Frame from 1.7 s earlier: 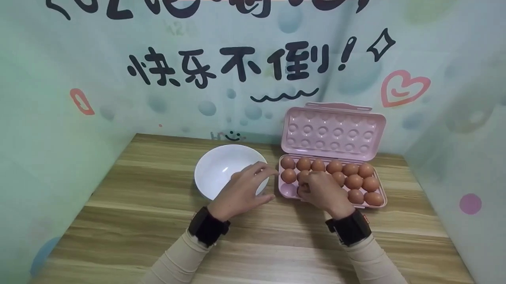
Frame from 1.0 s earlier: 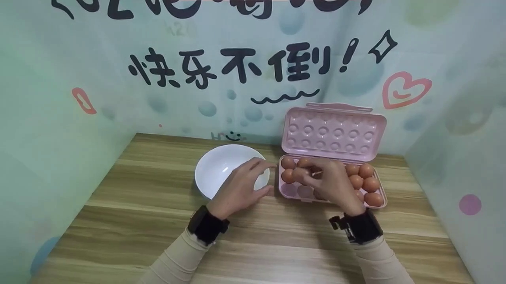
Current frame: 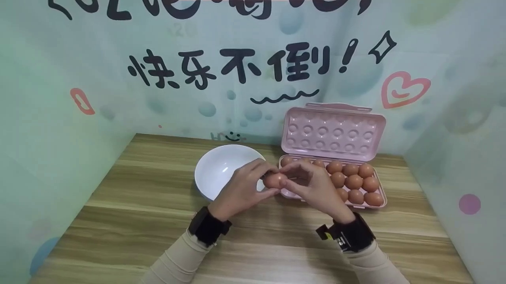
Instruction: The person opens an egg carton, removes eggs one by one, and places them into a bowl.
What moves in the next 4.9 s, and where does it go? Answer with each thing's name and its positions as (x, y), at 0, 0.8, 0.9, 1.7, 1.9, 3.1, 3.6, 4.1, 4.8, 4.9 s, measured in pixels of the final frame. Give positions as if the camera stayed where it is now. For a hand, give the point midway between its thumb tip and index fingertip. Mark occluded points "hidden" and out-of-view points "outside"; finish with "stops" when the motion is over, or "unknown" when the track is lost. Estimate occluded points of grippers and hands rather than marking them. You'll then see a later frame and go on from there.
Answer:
brown egg: (274, 181) (239, 172) (237, 176) (220, 189) (220, 190) hidden (224, 179) stops
brown egg: (322, 193) (322, 193) (322, 193) (322, 193) (322, 193) (322, 193) (322, 193) (322, 192) (323, 187) (323, 182)
left hand: (277, 175) (242, 169) (237, 171) (220, 182) (220, 182) (268, 175) (286, 183) (287, 189) (286, 181) (286, 178)
right hand: (281, 171) (313, 169) (314, 170) (307, 174) (308, 174) (317, 184) (318, 186) (321, 185) (320, 183) (318, 179)

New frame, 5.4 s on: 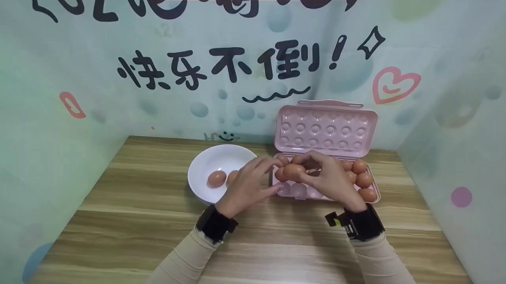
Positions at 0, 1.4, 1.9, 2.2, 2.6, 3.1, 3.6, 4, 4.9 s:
brown egg: (293, 172) (262, 168) (235, 164) (226, 172) (221, 182) (213, 192) (214, 193) (214, 191) (215, 188)
left hand: (281, 170) (264, 162) (237, 159) (228, 166) (221, 177) (213, 184) (213, 184) (228, 174) (287, 182)
right hand: (292, 165) (312, 163) (325, 169) (327, 173) (327, 175) (327, 178) (326, 180) (326, 180) (329, 184)

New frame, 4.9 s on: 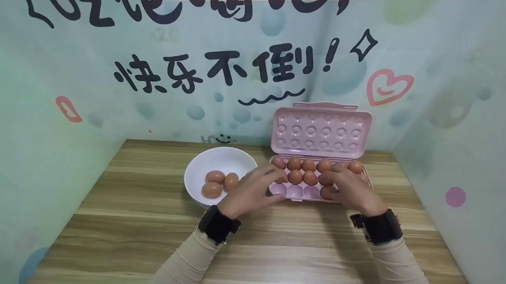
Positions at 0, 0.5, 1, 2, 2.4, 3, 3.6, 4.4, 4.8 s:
brown egg: (328, 192) (327, 193) (327, 191) (309, 177) (296, 181) (289, 185) (281, 184) (243, 173) (228, 182)
left hand: (283, 183) (286, 190) (285, 189) (283, 173) (286, 174) (290, 179) (284, 177) (245, 168) (227, 177)
right hand: (325, 185) (323, 185) (327, 185) (306, 168) (297, 173) (289, 177) (296, 174) (330, 170) (333, 173)

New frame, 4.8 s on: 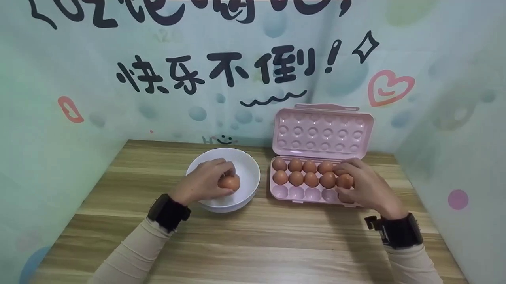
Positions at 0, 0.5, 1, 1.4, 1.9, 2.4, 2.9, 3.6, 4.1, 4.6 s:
brown egg: (229, 182) (219, 195) (216, 200) (218, 198) stops
brown egg: (345, 196) (345, 196) (345, 196) (345, 196) (345, 196) (345, 196) (346, 194) (346, 194) (347, 191) (325, 182)
left hand: (229, 178) (219, 188) (217, 191) (215, 189) (248, 174) (282, 182) (289, 189) (291, 194) (290, 190) (290, 182)
right hand: (334, 175) (337, 180) (339, 184) (338, 183) (339, 185) (338, 184) (341, 187) (345, 186) (345, 186) (323, 176)

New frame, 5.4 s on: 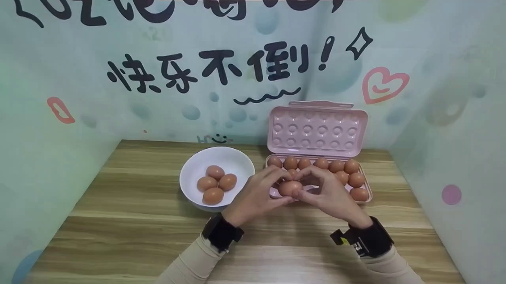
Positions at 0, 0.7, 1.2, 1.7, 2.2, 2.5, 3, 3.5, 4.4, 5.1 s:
brown egg: (290, 189) (270, 176) (244, 171) (228, 183) (224, 188) (221, 193) stops
left hand: (291, 184) (270, 170) (246, 166) (228, 177) (225, 183) (222, 187) (222, 186) (244, 174) (288, 191) (291, 197)
right hand: (291, 181) (314, 170) (331, 168) (333, 170) (331, 174) (331, 174) (332, 175) (342, 177) (355, 186) (356, 187)

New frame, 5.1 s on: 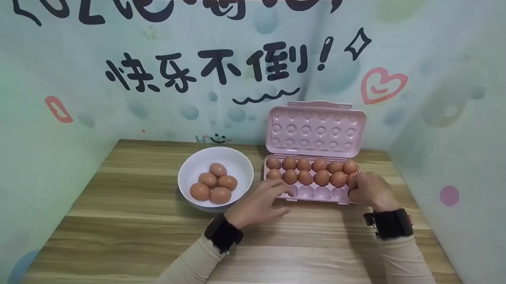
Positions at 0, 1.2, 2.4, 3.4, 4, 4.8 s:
brown egg: (355, 194) (310, 181) (269, 177) (230, 187) (232, 191) (230, 194)
left hand: (290, 197) (284, 180) (270, 171) (231, 180) (233, 183) (243, 173)
right hand: (355, 188) (309, 174) (297, 174) (301, 167) (297, 175) (281, 170)

